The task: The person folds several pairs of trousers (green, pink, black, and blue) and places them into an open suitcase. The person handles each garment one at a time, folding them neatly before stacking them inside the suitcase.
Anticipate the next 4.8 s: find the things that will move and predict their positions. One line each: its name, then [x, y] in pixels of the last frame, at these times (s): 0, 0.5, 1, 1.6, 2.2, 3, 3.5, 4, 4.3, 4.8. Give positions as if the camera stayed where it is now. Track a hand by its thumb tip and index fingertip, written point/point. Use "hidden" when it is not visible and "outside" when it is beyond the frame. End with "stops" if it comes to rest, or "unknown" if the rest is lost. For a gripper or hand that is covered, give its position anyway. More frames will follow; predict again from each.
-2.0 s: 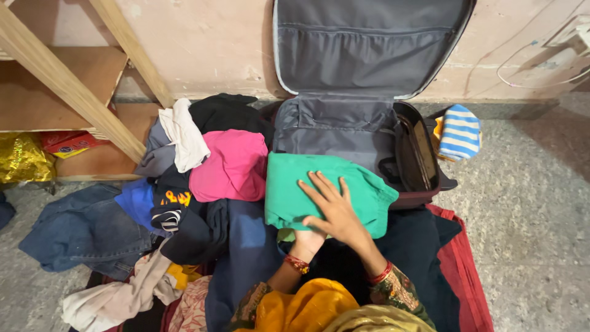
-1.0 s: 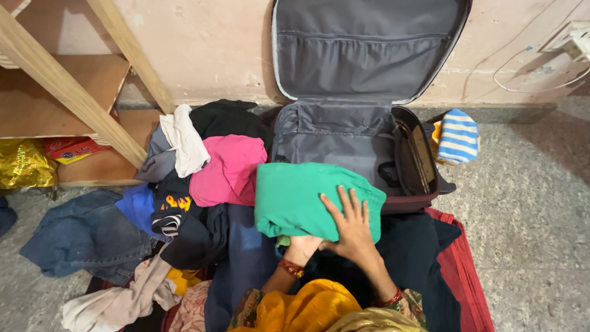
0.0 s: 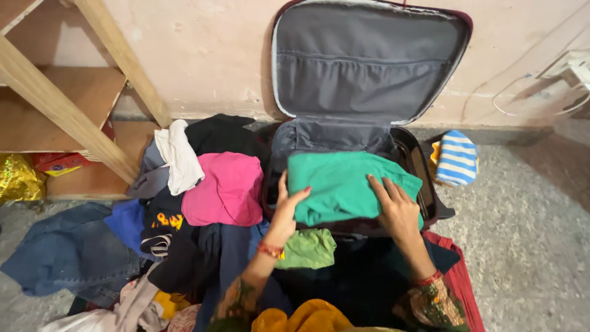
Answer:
green trousers: [348, 187] [341, 156] [303, 172] [301, 167] [303, 168] [297, 177] stops
pink trousers: [225, 190] [225, 190] [225, 190] [225, 190] [225, 190] [225, 190] [225, 187] [227, 193] [299, 248] [375, 224]
left hand: [307, 192]/[292, 170] [309, 135]/[288, 121] [297, 145]/[291, 127] [309, 166]/[302, 140] [308, 163]/[300, 142] [297, 199]/[295, 181] [256, 195]/[255, 174] [251, 205]/[247, 191] [336, 263]/[348, 247] [330, 248]/[326, 221]
right hand: [385, 201]/[371, 175] [336, 168]/[337, 146] [270, 188]/[273, 174] [287, 214]/[283, 188] [292, 209]/[281, 184] [313, 212]/[309, 206] [317, 216]/[321, 216] [311, 215]/[315, 199] [317, 233]/[320, 198] [425, 181]/[433, 172]

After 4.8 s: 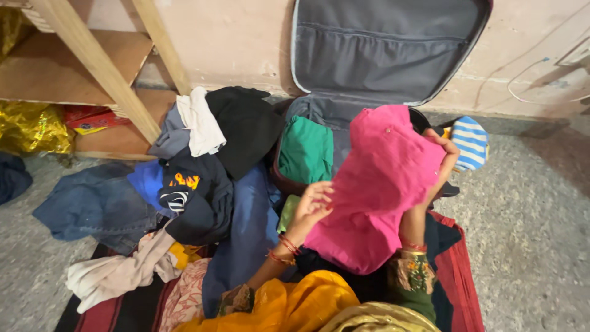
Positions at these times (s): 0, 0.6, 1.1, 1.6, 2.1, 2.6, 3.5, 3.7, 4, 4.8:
pink trousers: [378, 184] [326, 212] [323, 214] [324, 218] [325, 214] [328, 218] [307, 201] [285, 202] [255, 214] [306, 204]
black trousers: [243, 125] [243, 125] [236, 118] [237, 101] [239, 132] [226, 150] [228, 133] stops
left hand: [333, 210]/[331, 184] [307, 203]/[299, 186] [272, 125]/[269, 109] [236, 67]/[229, 61] [223, 103]/[223, 105] [240, 184]/[230, 164] [276, 186]/[273, 171] [240, 185]/[234, 167] [184, 203]/[170, 189] [202, 201]/[189, 185]
right hand: [430, 147]/[438, 139] [333, 192]/[317, 171] [322, 189]/[319, 169] [321, 193]/[320, 172] [321, 190]/[321, 170] [332, 190]/[327, 172] [315, 206]/[320, 178] [323, 209]/[331, 174] [304, 244]/[295, 207] [447, 209]/[456, 204]

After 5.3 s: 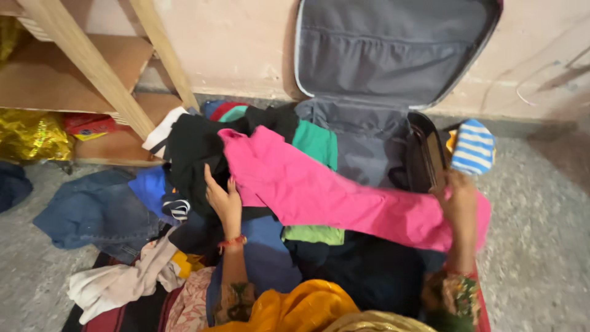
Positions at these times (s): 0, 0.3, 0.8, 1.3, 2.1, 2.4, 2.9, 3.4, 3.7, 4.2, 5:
pink trousers: [336, 198] [339, 200] [339, 200] [325, 197] [328, 200] [326, 199] [327, 198] [329, 204] [326, 203] [322, 203] [345, 206]
left hand: [234, 176]/[212, 163] [271, 187]/[265, 169] [233, 165]/[228, 159] [170, 171]/[177, 174] [229, 161]/[230, 145] [226, 159]/[226, 151] [234, 146]/[236, 131] [269, 172]/[266, 155] [270, 171]/[266, 155] [270, 171]/[267, 155] [311, 218]/[312, 184]
right hand: [431, 189]/[440, 172] [405, 198]/[400, 193] [406, 198]/[407, 192] [399, 199]/[400, 189] [399, 196]/[397, 187] [399, 195]/[398, 187] [400, 197]/[399, 189] [403, 202]/[402, 192] [461, 218]/[463, 212] [454, 247]/[470, 242] [495, 240]/[514, 228]

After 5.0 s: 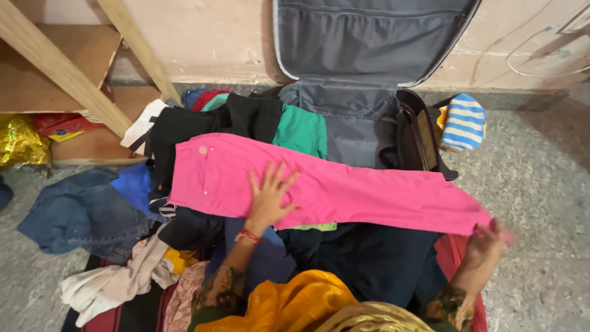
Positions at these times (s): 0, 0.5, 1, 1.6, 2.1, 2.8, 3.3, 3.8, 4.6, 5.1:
pink trousers: [332, 192] [352, 190] [324, 186] [267, 156] [266, 175] [266, 181] [265, 181] [266, 178] [267, 177] [298, 175]
left hand: [298, 206]/[296, 172] [304, 225]/[303, 186] [305, 207]/[309, 182] [219, 190]/[233, 170] [226, 188]/[239, 174] [256, 219]/[256, 224] [349, 156]/[332, 157] [341, 145]/[343, 139] [242, 177]/[223, 160] [282, 185]/[273, 162]
right hand: [482, 215]/[502, 202] [534, 201]/[529, 191] [465, 194]/[477, 185] [247, 211]/[223, 183] [304, 209]/[301, 190] [351, 210]/[354, 190] [349, 216]/[350, 198] [352, 219]/[350, 208] [338, 166]/[347, 152] [382, 166]/[402, 139]

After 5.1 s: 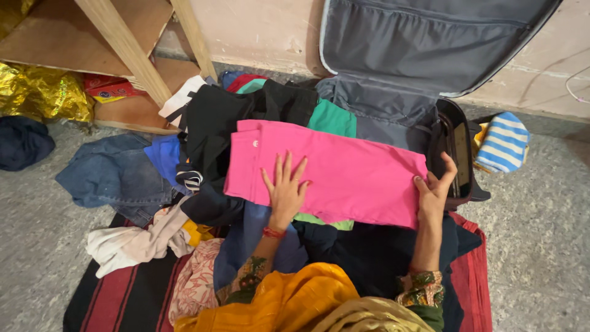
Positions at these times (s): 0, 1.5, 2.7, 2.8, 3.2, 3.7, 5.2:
pink trousers: [327, 175] [330, 177] [287, 166] [285, 168] [282, 170] [289, 168] [285, 167]
left hand: [309, 182]/[305, 159] [330, 182]/[331, 157] [250, 157]/[268, 142] [225, 161]/[248, 141] [258, 167]/[237, 131] [263, 159]/[247, 125] [280, 150]/[274, 126]
right hand: [415, 180]/[442, 156] [400, 212]/[404, 177] [278, 162]/[280, 116] [262, 170]/[256, 133] [314, 154]/[311, 140] [321, 131]/[325, 129] [297, 161]/[309, 135]

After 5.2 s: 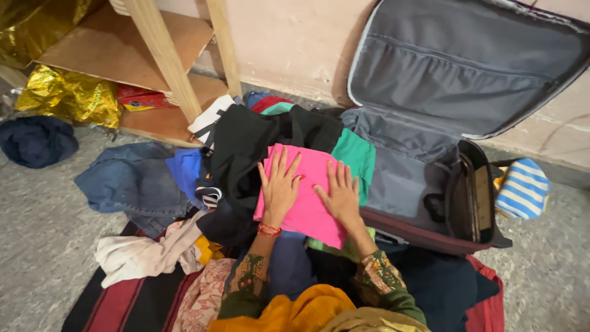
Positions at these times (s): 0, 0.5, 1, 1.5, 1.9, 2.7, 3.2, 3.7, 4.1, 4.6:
pink trousers: [304, 192] [308, 194] [311, 194] [309, 194] [308, 194] [296, 194] [280, 189] [279, 189] [280, 203] [327, 217]
left hand: [302, 175]/[299, 152] [301, 175]/[297, 153] [330, 203]/[327, 170] [325, 177]/[321, 155] [324, 175]/[321, 154] [308, 179]/[311, 164] [257, 191]/[266, 188] [271, 209]/[243, 181] [266, 204]/[263, 192] [303, 198]/[305, 192]
right hand: [317, 187]/[331, 163] [337, 189]/[339, 183] [342, 190]/[345, 175] [341, 192]/[344, 177] [335, 203]/[343, 175] [318, 206]/[327, 166] [258, 196]/[256, 161] [290, 198]/[303, 167] [288, 200]/[292, 181] [345, 218]/[338, 204]

